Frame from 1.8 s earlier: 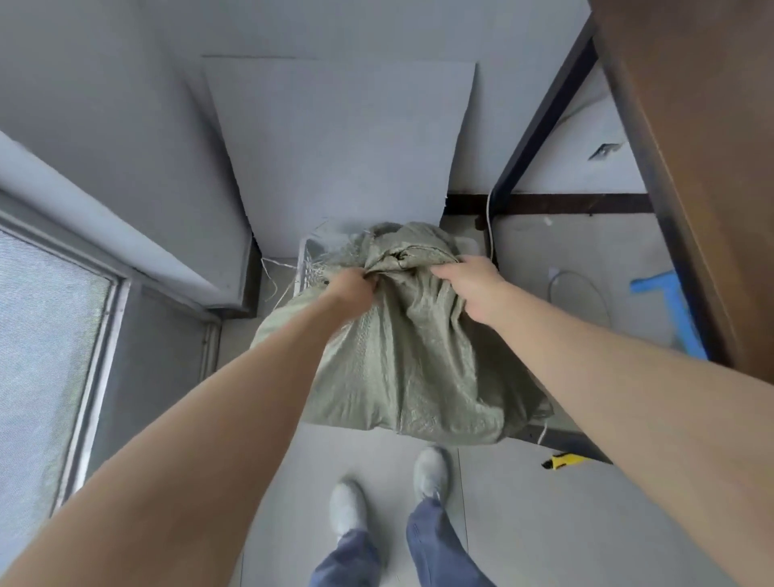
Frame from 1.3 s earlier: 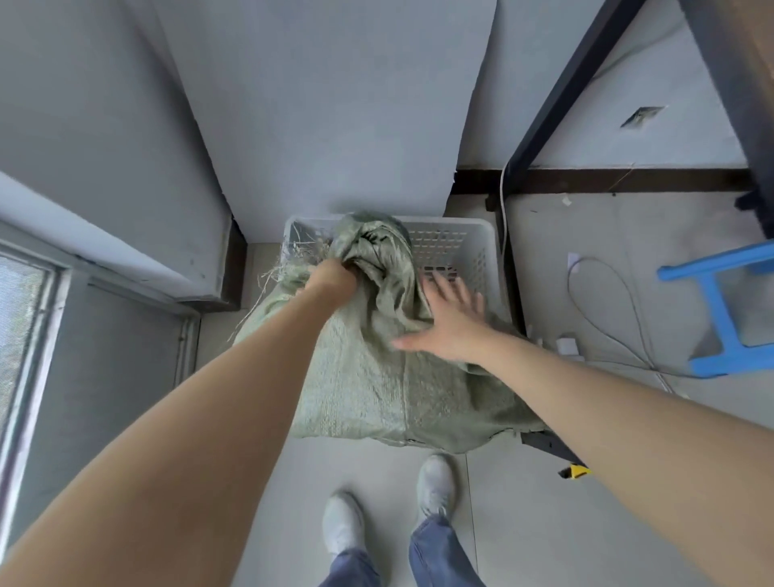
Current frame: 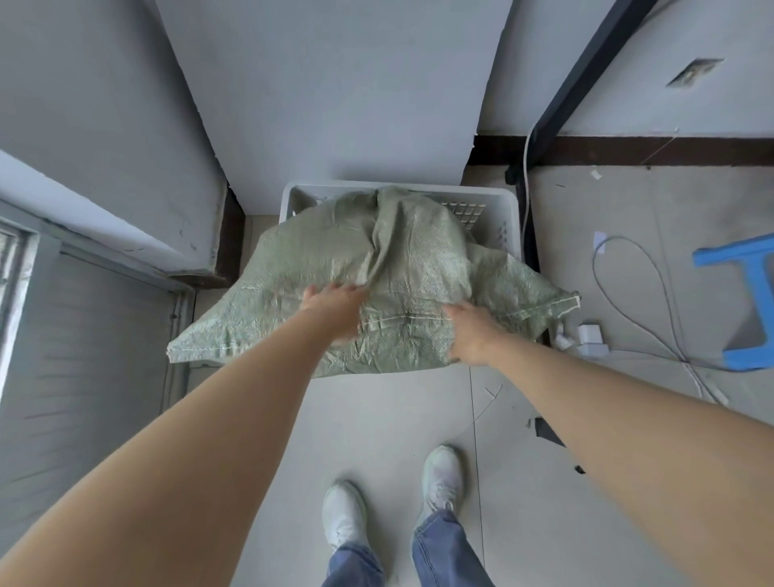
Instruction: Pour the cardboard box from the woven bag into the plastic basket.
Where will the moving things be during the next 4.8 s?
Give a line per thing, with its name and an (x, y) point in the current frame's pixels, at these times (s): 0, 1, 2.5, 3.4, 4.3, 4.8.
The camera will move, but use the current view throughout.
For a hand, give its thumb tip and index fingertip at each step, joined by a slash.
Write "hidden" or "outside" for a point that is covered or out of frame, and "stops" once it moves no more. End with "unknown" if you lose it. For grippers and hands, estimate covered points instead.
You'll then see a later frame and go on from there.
green woven bag: (381, 284) (392, 263) (521, 47) hidden hidden hidden
left hand: (351, 330)/(369, 283) (313, 246)/(317, 243) outside/(182, 2) unknown
right hand: (459, 349)/(444, 298) (485, 231)/(496, 222) outside unknown

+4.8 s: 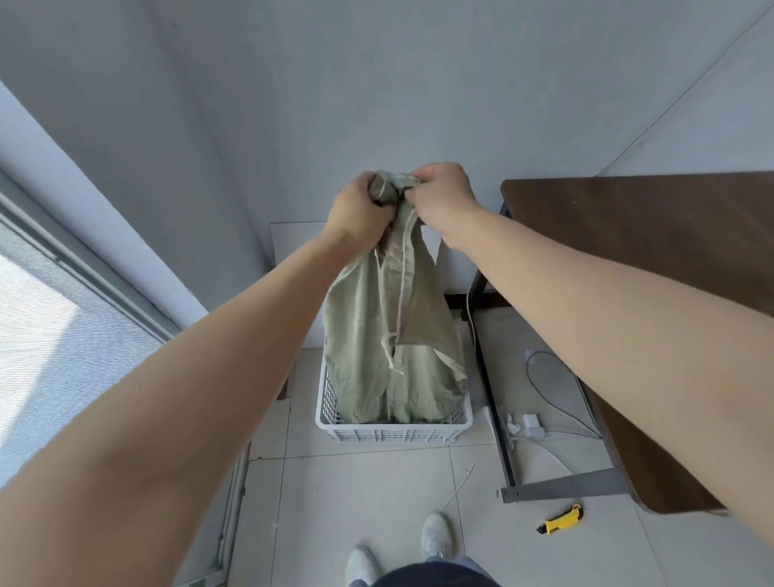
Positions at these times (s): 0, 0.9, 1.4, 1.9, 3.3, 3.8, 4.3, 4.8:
green woven bag: (393, 315) (402, 264) (401, 255) (392, 246) (370, 267) (375, 297) (382, 276) (356, 268)
left hand: (389, 207)/(391, 188) (425, 216)/(370, 168) (398, 222)/(400, 220) (366, 202)/(381, 198) (369, 143)/(383, 115) (413, 206)/(380, 143) (431, 225)/(377, 135) (337, 208)/(337, 178)
right hand: (417, 199)/(401, 198) (441, 161)/(429, 157) (409, 164)/(407, 156) (400, 131)/(405, 125) (361, 158)/(375, 158) (411, 201)/(402, 214) (422, 162)/(424, 166) (414, 198)/(412, 203)

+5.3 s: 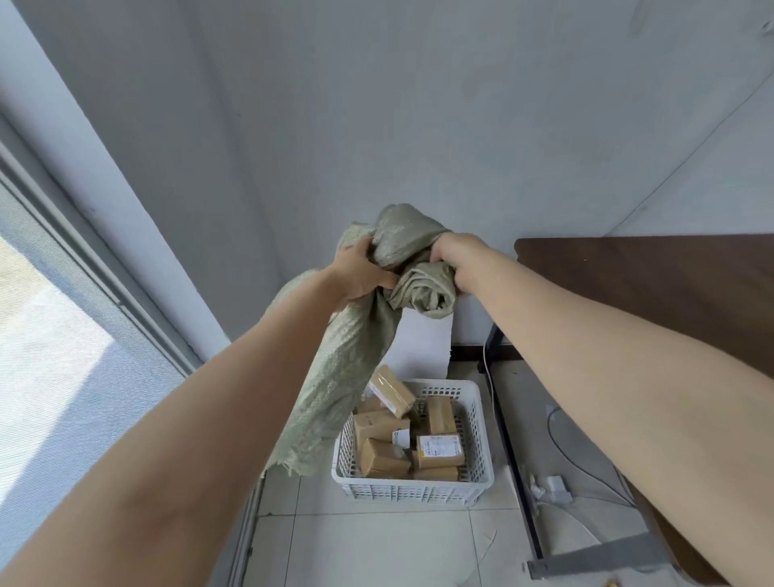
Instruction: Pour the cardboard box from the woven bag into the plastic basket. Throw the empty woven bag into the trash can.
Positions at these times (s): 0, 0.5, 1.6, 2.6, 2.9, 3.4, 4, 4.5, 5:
green woven bag: (369, 303) (361, 318) (347, 350) (342, 327) (365, 326) (375, 369) outside hidden hidden
left hand: (407, 283)/(376, 235) (356, 272)/(340, 214) (338, 344)/(364, 292) (362, 318)/(319, 269) (368, 317)/(352, 316) (372, 356)/(345, 357) outside unknown
right hand: (437, 269)/(431, 259) (401, 274)/(396, 276) (404, 283)/(398, 277) (340, 273)/(343, 296) (382, 295)/(376, 308) (380, 324)/(381, 334) outside unknown

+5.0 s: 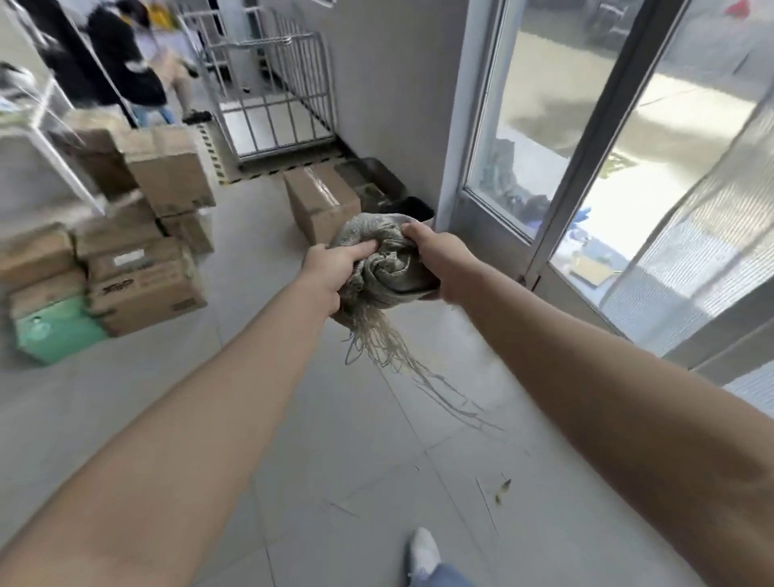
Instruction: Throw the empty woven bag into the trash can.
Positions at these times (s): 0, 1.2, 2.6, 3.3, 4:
green woven bag: (382, 266) (330, 126) (359, 201) (369, 231) (369, 221)
left hand: (386, 239)/(361, 246) (330, 111)/(324, 125) (362, 196)/(358, 204) (366, 229)/(368, 228) (365, 222)/(370, 222)
right hand: (398, 226)/(403, 245) (338, 102)/(343, 120) (364, 194)/(366, 203) (371, 234)/(370, 235) (370, 226)/(371, 226)

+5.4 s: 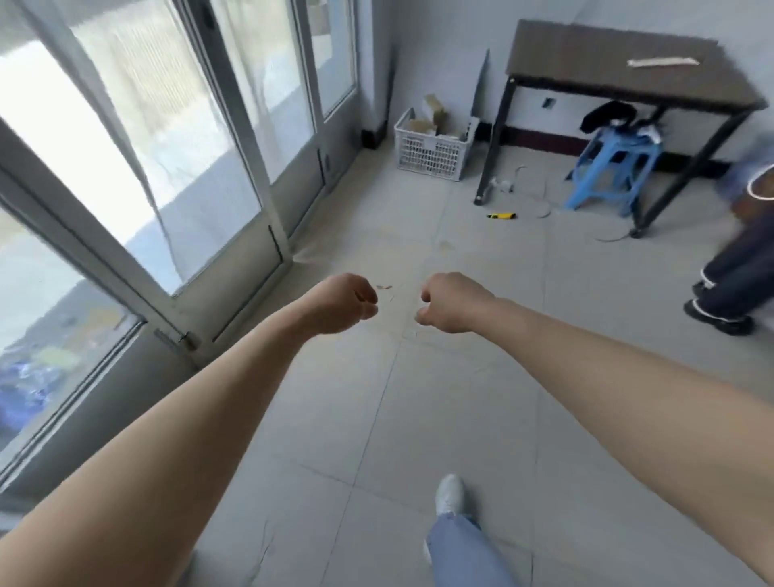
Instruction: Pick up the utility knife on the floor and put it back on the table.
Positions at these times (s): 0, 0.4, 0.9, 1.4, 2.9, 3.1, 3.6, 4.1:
yellow utility knife: (502, 215) (502, 215) (502, 215) (502, 215) (501, 214) (498, 217) (494, 216) (496, 163)
left hand: (373, 308)/(375, 303) (540, 220)/(539, 220) (562, 138)/(563, 141) (573, 108)/(573, 109) (505, 195)/(503, 193) (503, 196)/(502, 195) (499, 194)/(499, 193) (504, 134)/(505, 134)
right hand: (417, 310)/(426, 295) (577, 228)/(586, 226) (590, 149)/(595, 151) (598, 114)/(600, 115) (512, 206)/(510, 206) (510, 212)/(507, 211) (504, 212)/(503, 210) (506, 151)/(503, 150)

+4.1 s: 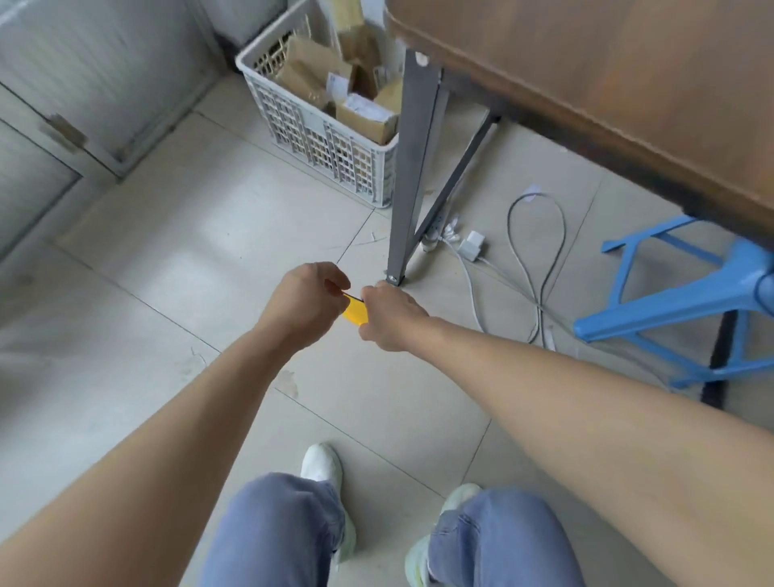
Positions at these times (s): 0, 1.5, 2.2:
yellow utility knife: (358, 312) outside outside
right hand: (363, 321)/(369, 301) outside outside

